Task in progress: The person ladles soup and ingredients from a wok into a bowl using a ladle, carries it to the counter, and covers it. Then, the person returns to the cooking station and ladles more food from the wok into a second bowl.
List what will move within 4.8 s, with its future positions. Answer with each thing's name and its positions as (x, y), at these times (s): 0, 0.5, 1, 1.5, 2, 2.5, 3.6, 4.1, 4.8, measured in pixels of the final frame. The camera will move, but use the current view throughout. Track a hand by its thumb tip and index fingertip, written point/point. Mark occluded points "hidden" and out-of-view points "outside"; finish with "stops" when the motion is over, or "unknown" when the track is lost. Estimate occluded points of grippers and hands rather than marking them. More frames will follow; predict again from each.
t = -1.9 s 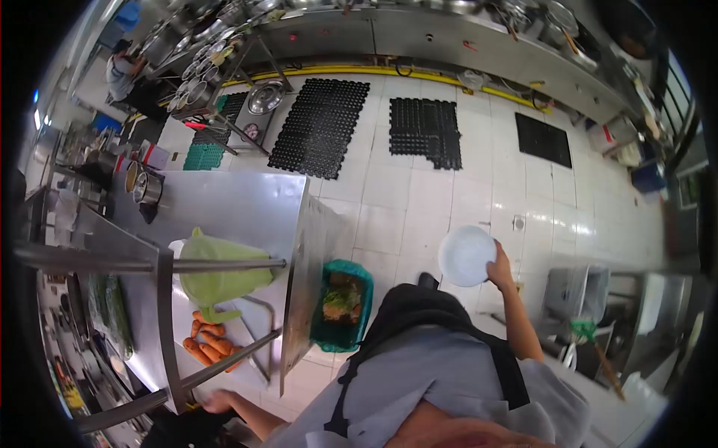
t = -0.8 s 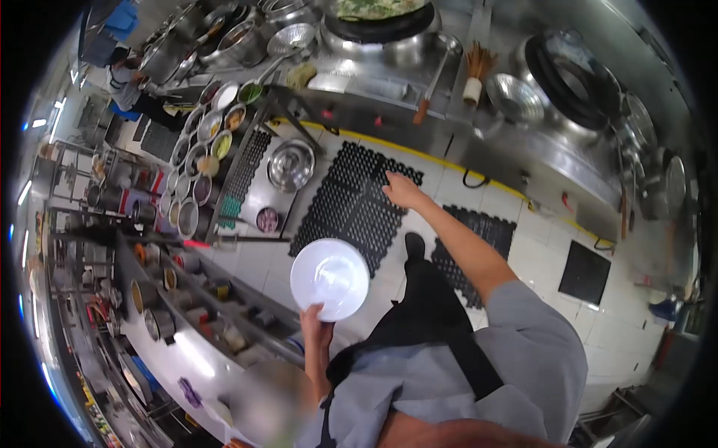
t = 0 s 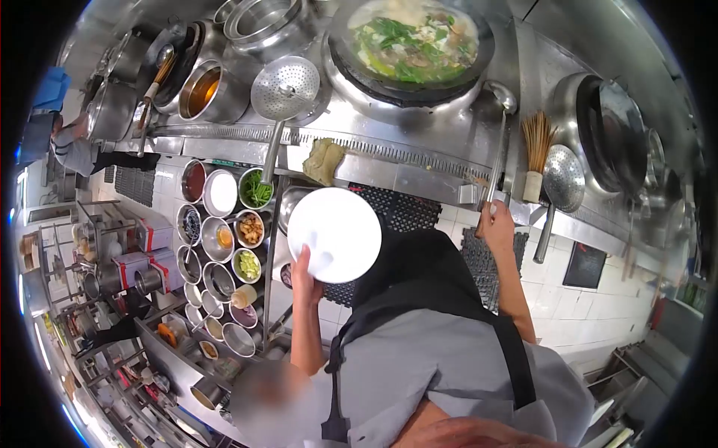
white bowl: (334, 235) (321, 178) (305, 138) (295, 131) (298, 118) (297, 121) (297, 114) (298, 114) (305, 132)
long steel ladle with wooden handle: (498, 157) (528, 128) (500, 75) (479, 94) (482, 59) (452, 58) (481, 89) (496, 89) (437, 89)
left hand: (305, 246)/(312, 236) (288, 192)/(299, 183) (273, 147)/(285, 146) (263, 137)/(276, 136) (266, 124)/(281, 124) (266, 128)/(280, 126) (267, 120)/(280, 119) (267, 120)/(282, 120) (273, 140)/(287, 140)
right hand: (485, 213)/(494, 199) (510, 197)/(517, 193) (505, 109)/(511, 90) (494, 145)/(504, 122) (484, 90)/(493, 72) (456, 71)/(450, 69) (489, 111)/(482, 106) (504, 129)/(508, 105) (444, 112)/(451, 86)

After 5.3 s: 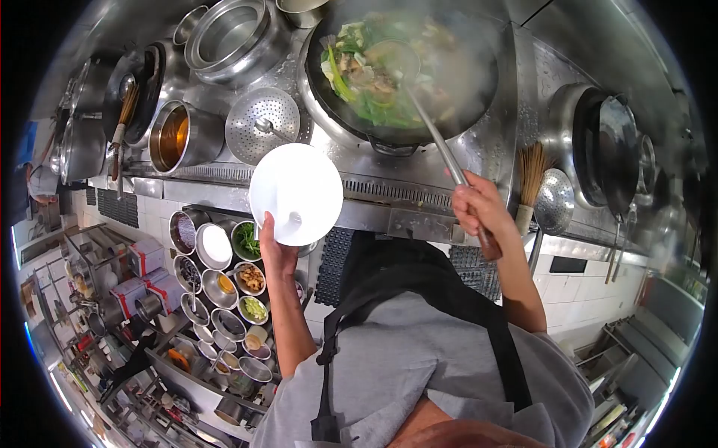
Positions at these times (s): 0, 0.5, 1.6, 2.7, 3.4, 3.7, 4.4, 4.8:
white bowl: (296, 194) (292, 188) (329, 102) (291, 131) (273, 169) (277, 166) (279, 155) (274, 160)
long steel ladle with wooden handle: (438, 139) (453, 139) (476, 135) (465, 134) (421, 118) (424, 128) (450, 66) (425, 78)
left hand: (265, 213)/(279, 200) (261, 206)/(276, 195) (289, 109)/(300, 105) (246, 148)/(262, 135) (236, 190)/(252, 175) (239, 185)/(254, 171) (238, 173)/(256, 159) (237, 179)/(253, 165)
right hand: (459, 188)/(451, 186) (482, 206)/(473, 192) (533, 226)/(505, 199) (488, 214)/(491, 176) (438, 176)/(433, 153) (456, 183)/(442, 168) (468, 118)/(474, 89) (452, 134)/(445, 124)

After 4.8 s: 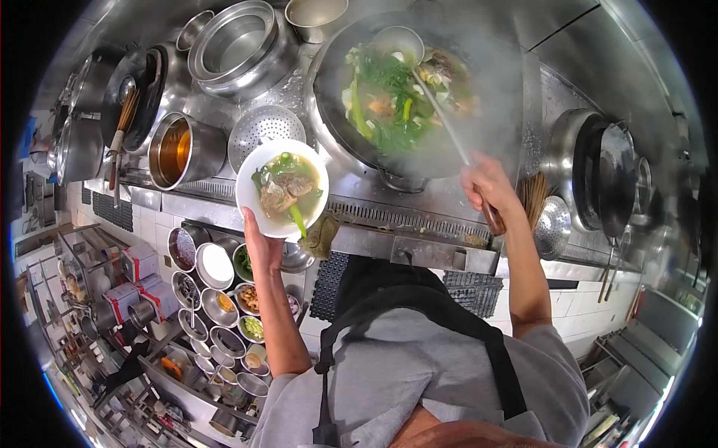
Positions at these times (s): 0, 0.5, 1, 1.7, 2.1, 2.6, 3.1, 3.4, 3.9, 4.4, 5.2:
white bowl: (282, 188) (283, 179) (288, 184) (286, 180) (292, 175) (304, 146) (334, 117) (353, 120) (324, 141) (297, 171) (298, 177)
long steel ladle with wooden handle: (441, 114) (438, 129) (480, 110) (451, 125) (449, 133) (456, 151) (488, 155) (459, 184) (508, 170) (488, 180) (502, 189)
left hand: (243, 207)/(259, 191) (243, 198)/(257, 183) (247, 203)/(262, 187) (247, 199)/(261, 183) (251, 193)/(268, 178) (258, 165)/(279, 151) (285, 128)/(309, 120) (305, 124)/(329, 117) (273, 157)/(295, 142) (253, 191)/(270, 175) (255, 194)/(271, 176)
right hand: (464, 173)/(457, 162) (460, 192)/(452, 166) (492, 164)/(497, 137) (483, 178)/(466, 162) (479, 189)/(463, 170) (492, 211)/(472, 189) (543, 252)/(512, 218) (511, 279)/(489, 237) (511, 247)/(523, 208) (486, 235)/(488, 207) (507, 249)/(500, 226)

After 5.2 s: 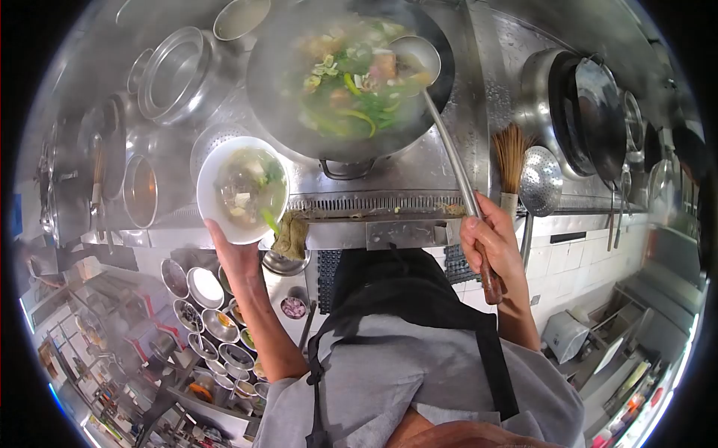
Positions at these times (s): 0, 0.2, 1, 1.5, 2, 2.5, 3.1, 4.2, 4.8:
white bowl: (242, 190) (243, 189) (237, 194) (253, 154) (232, 187) (224, 206) (236, 183) (232, 197) (235, 198)
long steel ladle with wooden handle: (452, 151) (451, 145) (445, 126) (468, 131) (456, 108) (416, 111) (460, 110) (395, 117) (427, 118)
left hand: (203, 217)/(220, 195) (205, 217)/(219, 197) (201, 223)/(216, 203) (208, 185)/(229, 165) (194, 220)/(209, 198) (191, 237)/(207, 216) (197, 211)/(214, 192) (195, 226)/(211, 204) (199, 226)/(212, 205)
right hand: (469, 220)/(460, 194) (469, 219)/(472, 185) (467, 185)/(458, 160) (495, 208)/(486, 178) (471, 180)/(479, 143) (449, 162)/(435, 146) (492, 169)/(475, 150) (438, 171)/(421, 155) (453, 190)/(450, 157)

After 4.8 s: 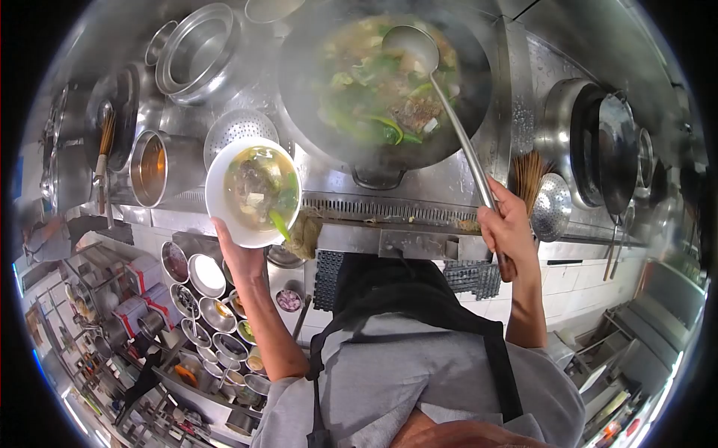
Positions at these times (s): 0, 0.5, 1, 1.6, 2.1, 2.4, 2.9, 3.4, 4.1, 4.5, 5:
white bowl: (254, 192) (253, 202) (258, 207) (266, 201) (265, 198) (267, 192) (272, 179) (274, 170) (271, 180) (237, 191) (210, 186)
long steel ladle with wooden handle: (463, 139) (429, 151) (424, 172) (471, 186) (440, 189) (424, 185) (428, 187) (370, 224) (402, 185) (461, 143) (450, 143)
left hand: (213, 217)/(227, 196) (216, 229)/(230, 209) (219, 233)/(233, 213) (226, 225)/(239, 206) (227, 223)/(238, 202) (229, 218)/(244, 198) (232, 204)/(249, 187) (232, 196)/(250, 176) (230, 209)/(250, 188) (207, 218)/(221, 201) (186, 213)/(194, 206)
right hand: (480, 214)/(479, 180) (448, 221)/(457, 181) (459, 236)/(443, 214) (507, 270)/(492, 239) (479, 262)/(466, 227) (457, 260)/(446, 227) (498, 281)/(473, 249) (456, 324)/(428, 276) (462, 287)/(456, 238) (477, 222)/(478, 182) (462, 211)/(463, 172)

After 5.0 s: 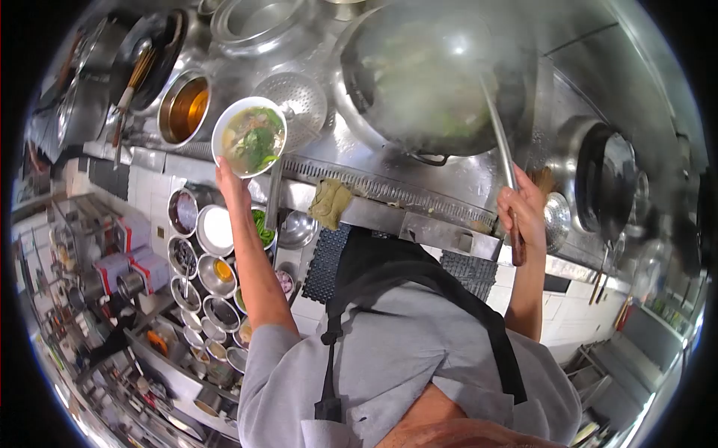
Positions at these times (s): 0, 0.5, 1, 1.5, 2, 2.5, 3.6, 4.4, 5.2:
white bowl: (249, 137) (280, 117) (279, 110) (284, 108) (284, 111) (287, 112) (455, 186) (554, 182) (566, 184)
long steel ladle with wooden handle: (499, 134) (496, 128) (494, 125) (497, 130) (497, 137) (547, 185) (528, 203) (564, 273) (501, 167)
left hand: (218, 156)/(225, 153) (254, 129)/(257, 132) (254, 120)/(254, 126) (259, 124)/(255, 124) (273, 135)/(274, 141) (276, 127)/(278, 123) (405, 205)/(400, 188) (532, 178)/(529, 173) (394, 260)/(393, 256)
right hand: (504, 189)/(503, 161) (503, 194)/(507, 169) (506, 198)/(508, 172) (507, 202)/(507, 175) (501, 206)/(505, 179) (525, 241)/(530, 220) (500, 243)/(507, 239) (530, 313)/(531, 314) (499, 234)/(498, 234)

